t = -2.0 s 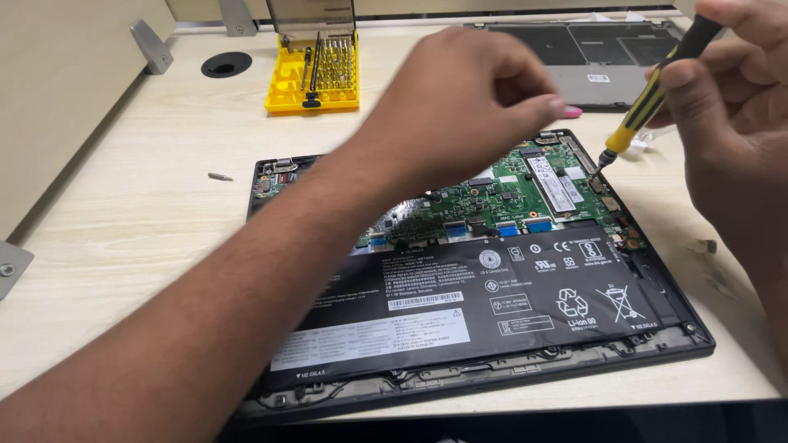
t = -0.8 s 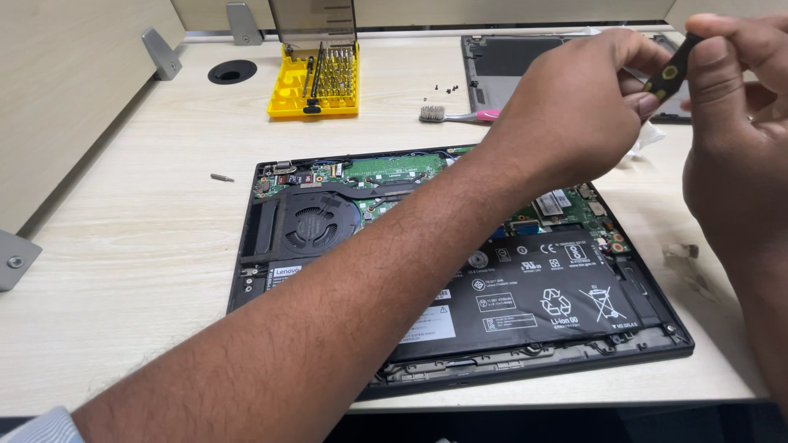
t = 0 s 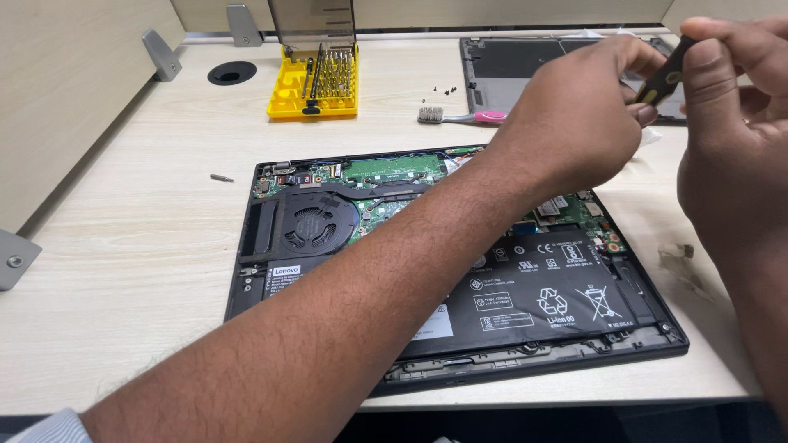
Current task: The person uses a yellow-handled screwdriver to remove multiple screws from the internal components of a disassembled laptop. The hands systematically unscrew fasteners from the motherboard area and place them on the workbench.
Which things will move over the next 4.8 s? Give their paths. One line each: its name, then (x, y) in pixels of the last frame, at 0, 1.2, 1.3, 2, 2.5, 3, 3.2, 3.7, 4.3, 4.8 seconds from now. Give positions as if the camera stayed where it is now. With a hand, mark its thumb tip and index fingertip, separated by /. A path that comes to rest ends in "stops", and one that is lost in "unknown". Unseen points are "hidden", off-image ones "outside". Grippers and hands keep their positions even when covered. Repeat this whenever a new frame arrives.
yellow and black screwdriver: (648, 98) (641, 102) (646, 98) (637, 106) (650, 99) (643, 100) (635, 113) (641, 101) (635, 112) (641, 112)
left hand: (661, 107)/(657, 75) (655, 116)/(661, 13) (667, 121)/(652, 27) (659, 107)/outside (683, 120)/outside (671, 124)/(658, 21) (683, 125)/outside (683, 101)/outside (646, 118)/(648, 42) (535, 90)/(552, 51)
right hand: (703, 73)/(689, 57) (705, 70)/(691, 56) (699, 69)/(685, 55) (694, 71)/(684, 55) (696, 65)/(685, 50) (697, 61)/(680, 45) (692, 64)/(681, 55) (696, 72)/(684, 59) (697, 61)/(684, 50) (654, 89)/(705, 42)

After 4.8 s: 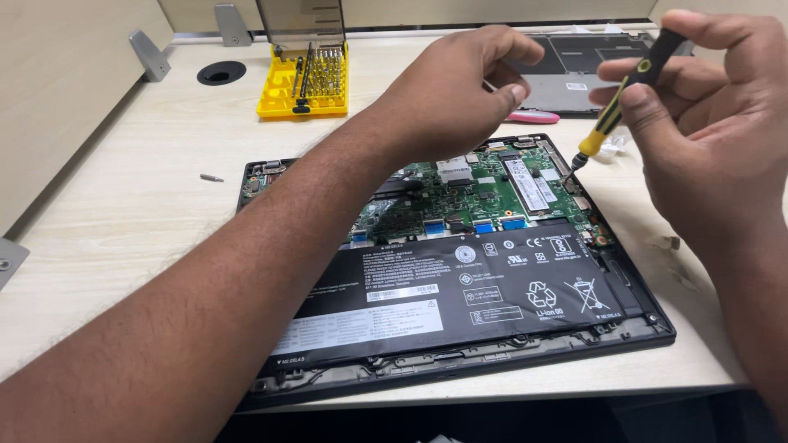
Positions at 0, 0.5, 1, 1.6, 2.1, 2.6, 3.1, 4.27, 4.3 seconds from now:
yellow and black screwdriver: (617, 108) (611, 107) (608, 99) (589, 115) (493, 53) (418, 44) (444, 46) (216, 102) (215, 102)
left hand: (517, 90)/(532, 51) (627, 138)/(595, 83) (628, 110)/(590, 117) (567, 157)/(553, 126) (269, 29)/(281, 50) (252, 53)/(249, 61) (280, 71)/(277, 79) (229, 57)/(231, 68) (229, 57)/(229, 67)
right hand: (628, 85)/(673, 40) (621, 73)/(677, 37) (624, 51)/(635, 60) (591, 130)/(622, 38) (507, 44)/outside (434, 32)/outside (465, 38)/(489, 3) (214, 78)/(231, 45) (213, 78)/(232, 45)

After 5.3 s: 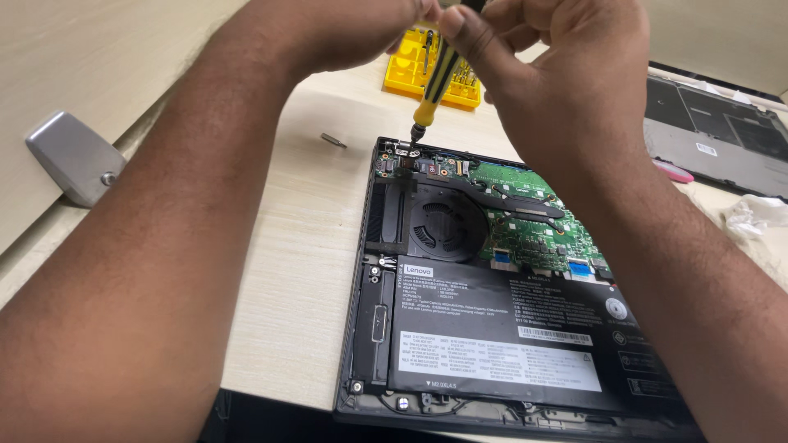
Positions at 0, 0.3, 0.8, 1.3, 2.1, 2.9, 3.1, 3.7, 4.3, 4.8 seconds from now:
yellow and black screwdriver: (442, 69) (446, 60) (435, 55) (441, 60) (447, 53) (434, 57) (443, 64) (444, 51) (448, 58) (449, 63)
left hand: (424, 10)/(416, 17) (445, 63)/(467, 42) (468, 75)/(449, 52) (480, 82)/(468, 45) (471, 73)/(455, 53) (474, 86)/(446, 41) (468, 54)/(478, 28) (465, 88)/(439, 50) (463, 86)/(440, 52) (460, 91)/(443, 61)
right hand: (456, 31)/(478, 22) outside outside outside outside outside outside outside outside outside/(462, 1)

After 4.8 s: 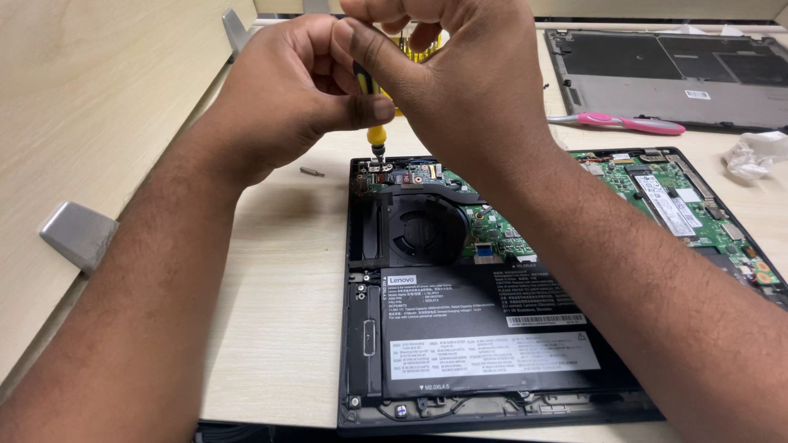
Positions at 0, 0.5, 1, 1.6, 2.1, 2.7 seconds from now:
left hand: (392, 106)/(371, 83) (386, 94)/(381, 70) (391, 99)/(379, 78) (388, 108)/(359, 91) (401, 118)/(368, 96) (402, 96)/(359, 72)
right hand: (345, 34)/(358, 32) (349, 33)/(356, 22) (345, 30)/(349, 14) (347, 29)/(357, 31) (346, 27)/(350, 24) (348, 23)/(358, 22)

